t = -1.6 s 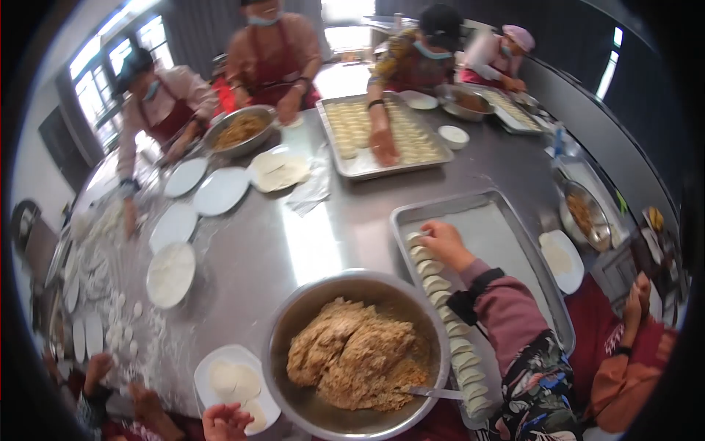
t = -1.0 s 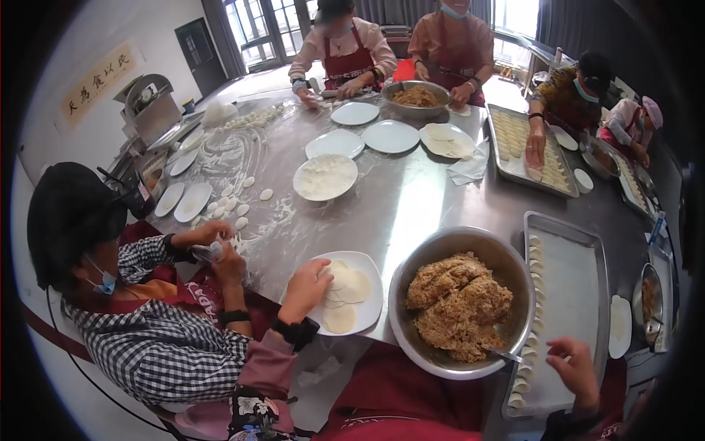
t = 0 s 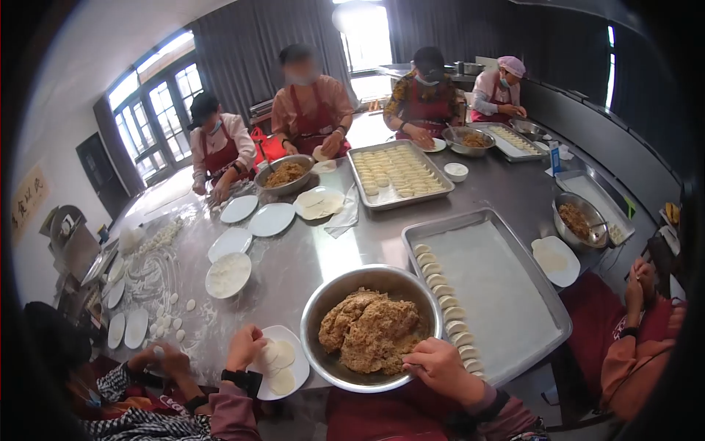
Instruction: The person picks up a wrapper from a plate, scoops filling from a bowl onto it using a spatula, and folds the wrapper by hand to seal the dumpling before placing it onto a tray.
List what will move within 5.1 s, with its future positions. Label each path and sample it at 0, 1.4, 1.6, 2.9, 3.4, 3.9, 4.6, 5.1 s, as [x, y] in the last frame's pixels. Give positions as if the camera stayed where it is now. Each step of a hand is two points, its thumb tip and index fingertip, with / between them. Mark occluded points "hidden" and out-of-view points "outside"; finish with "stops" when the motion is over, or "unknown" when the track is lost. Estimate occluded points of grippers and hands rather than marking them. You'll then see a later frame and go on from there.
flat metal spatula: [405, 365] [421, 342] [424, 342] [418, 349] [410, 350] [410, 350] [411, 346] [419, 339]
round dumpling wrapper: [271, 352] [285, 372] [286, 375] [302, 380] [302, 378] [302, 378] [300, 381] [308, 378]
left hand: [262, 342]/[258, 338] [278, 374]/[279, 361] [275, 378]/[280, 365] [285, 381]/[296, 368] [287, 380]/[298, 368] [287, 380]/[298, 367] [286, 382]/[296, 370] [287, 381]/[301, 367]
right hand: [407, 366]/[410, 362] [440, 348]/[437, 344] [441, 344]/[438, 339] [434, 343]/[432, 344] [423, 345]/[424, 346] [419, 347]/[420, 348] [422, 344]/[421, 344] [436, 343]/[431, 341]

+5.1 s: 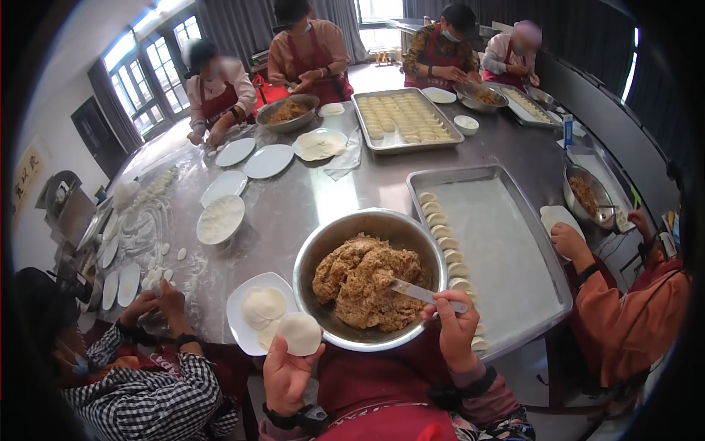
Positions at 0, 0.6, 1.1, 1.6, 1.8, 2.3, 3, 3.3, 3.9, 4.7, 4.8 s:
flat metal spatula: [423, 294] [411, 317] [367, 343] [386, 334] [384, 333] [397, 324] [391, 327] [422, 302] [434, 308] stops
round dumpling wrapper: [298, 333] [358, 320] [350, 322] [343, 326] [353, 333] [351, 333] [352, 333] [308, 325] [365, 335] [383, 345] [383, 346]
left hand: [276, 336]/[292, 320] [316, 316]/[355, 301] [309, 322]/[348, 302] [299, 323]/[340, 306] [313, 326]/[353, 313] [313, 326]/[351, 313] [313, 327]/[350, 313] [271, 325]/[301, 309] [329, 325]/[362, 315] [388, 359]/[388, 329] [391, 361]/[388, 331]
right hand: [442, 300]/[437, 297] [451, 316]/[438, 310] [392, 380]/[375, 369] [431, 331]/[423, 327] [421, 322]/[411, 320] [442, 310]/[431, 307] [434, 312]/[425, 311] [459, 301]/[453, 296] [451, 311]/[456, 294] [393, 350]/[400, 343] [393, 347]/[400, 341]

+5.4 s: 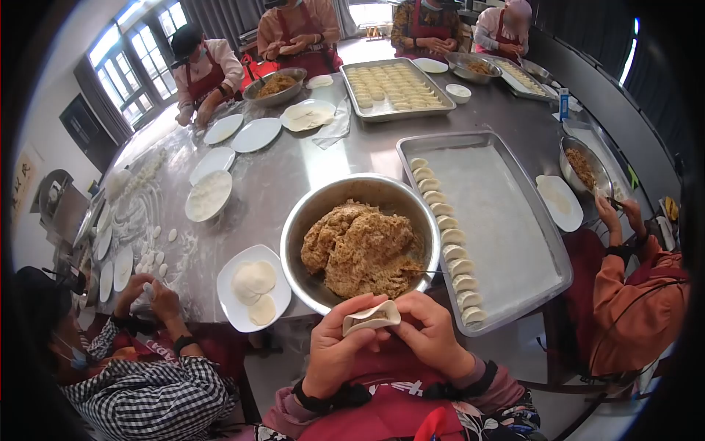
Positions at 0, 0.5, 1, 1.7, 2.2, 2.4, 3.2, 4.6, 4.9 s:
round dumpling wrapper: [371, 319] [378, 315] [380, 319] [378, 326] [382, 329] [380, 324] [387, 325] [394, 329] [399, 330]
left hand: [370, 329]/[368, 296] [378, 329]/[374, 299] [383, 331]/[379, 304] [382, 331]/[384, 308] [388, 335]/[389, 309] [383, 330]/[384, 303] [389, 337]/[394, 311] [388, 330]/[384, 302] [395, 333]/[400, 310]
right hand: [395, 320]/[391, 308] [394, 322]/[399, 308] [396, 320]/[404, 308] [398, 326]/[400, 317] [399, 327]/[405, 319] stops

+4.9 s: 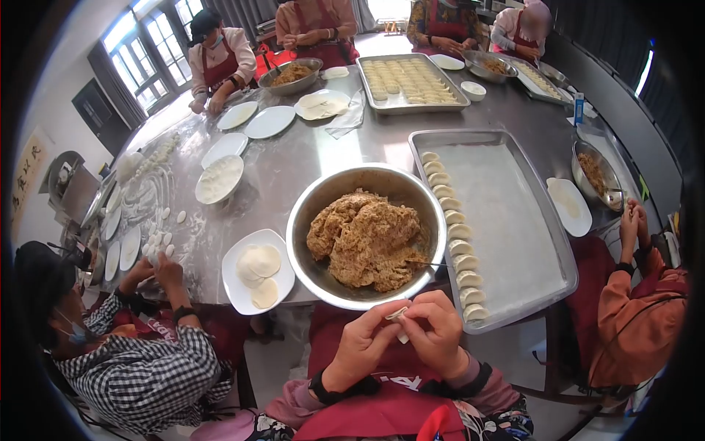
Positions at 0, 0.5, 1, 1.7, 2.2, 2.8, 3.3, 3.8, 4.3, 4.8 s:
round dumpling wrapper: [399, 321] [394, 321] [400, 322] [394, 326] [398, 327] [394, 314] [405, 310] [413, 310] [400, 319] [392, 332]
left hand: [394, 323]/[401, 300] [388, 319]/[388, 289] [397, 328]/[394, 294] [392, 332]/[382, 289] [396, 332]/[397, 306] [397, 323]/[389, 302] [389, 321]/[395, 291] [376, 301]/[414, 289] [369, 295]/[414, 293] [386, 295]/[415, 305]
right hand: [400, 316]/[406, 311] [398, 314]/[402, 309] [398, 318]/[402, 307] [392, 323]/[393, 298] [391, 327]/[384, 317] [393, 318]/[387, 311] [402, 311]/[397, 298] [419, 308]/[416, 283] [404, 316]/[400, 298] [396, 331]/[391, 325]

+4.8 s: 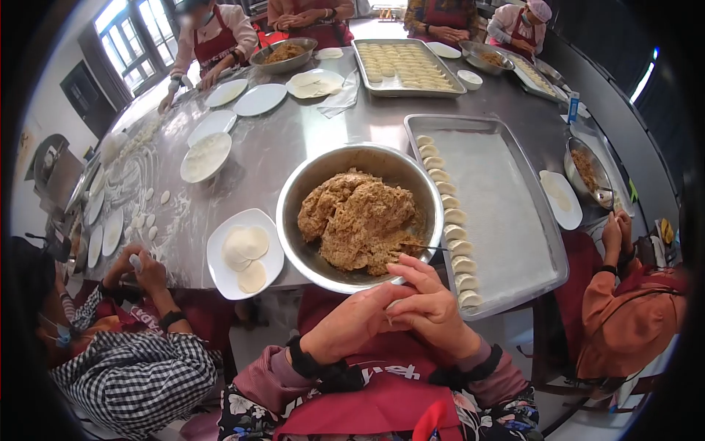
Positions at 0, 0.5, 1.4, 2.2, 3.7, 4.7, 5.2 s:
round dumpling wrapper: [391, 318] [394, 309] [417, 312] [436, 310] [422, 129] stops
left hand: [386, 279]/[414, 290] [392, 289]/[417, 295] [384, 282]/[428, 286] [402, 273]/[438, 272] [224, 245]/[239, 233] [219, 253]/[218, 246] [256, 240]/[251, 225]
right hand: [395, 317]/[390, 310] [390, 331]/[389, 321] [416, 313]/[414, 302] [428, 316]/[428, 289] [420, 129]/[423, 127] [466, 151]/[465, 143] [440, 277]/[438, 246]

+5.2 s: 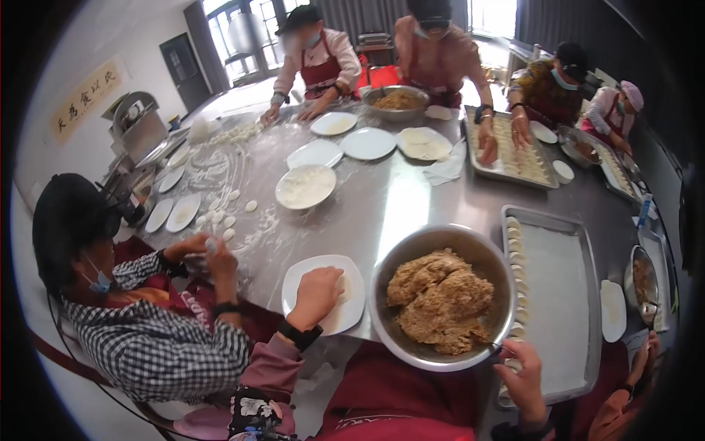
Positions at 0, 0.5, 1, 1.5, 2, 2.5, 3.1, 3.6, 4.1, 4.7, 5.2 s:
flat metal spatula: [495, 347] [478, 343] [512, 328] [495, 328] [489, 342] [481, 347] [437, 357] [461, 356] [469, 353] [479, 367] [492, 358]
round dumpling wrapper: [340, 289] [336, 289] [340, 296] [329, 295] [336, 316] [419, 333] [425, 337] [425, 343] [426, 346] [422, 358] [416, 364]
left hand: [341, 289]/[341, 273] [340, 277]/[340, 274] [341, 284]/[342, 282] [323, 293]/[327, 285] [335, 323]/[338, 302] [395, 331]/[422, 318] [395, 330]/[433, 322] [388, 334]/[430, 326] [391, 337]/[431, 329] [392, 338]/[431, 342] [401, 348]/[429, 351]
right hand: [494, 370]/[504, 344] [479, 348]/[483, 342] [523, 333]/[525, 327] [502, 331]/[503, 331] [505, 343]/[501, 340] [514, 360]/[508, 353] [443, 400]/[440, 387] [497, 360]/[488, 354] [506, 358]/[495, 352] [531, 362]/[515, 359] [541, 347]/[526, 349]

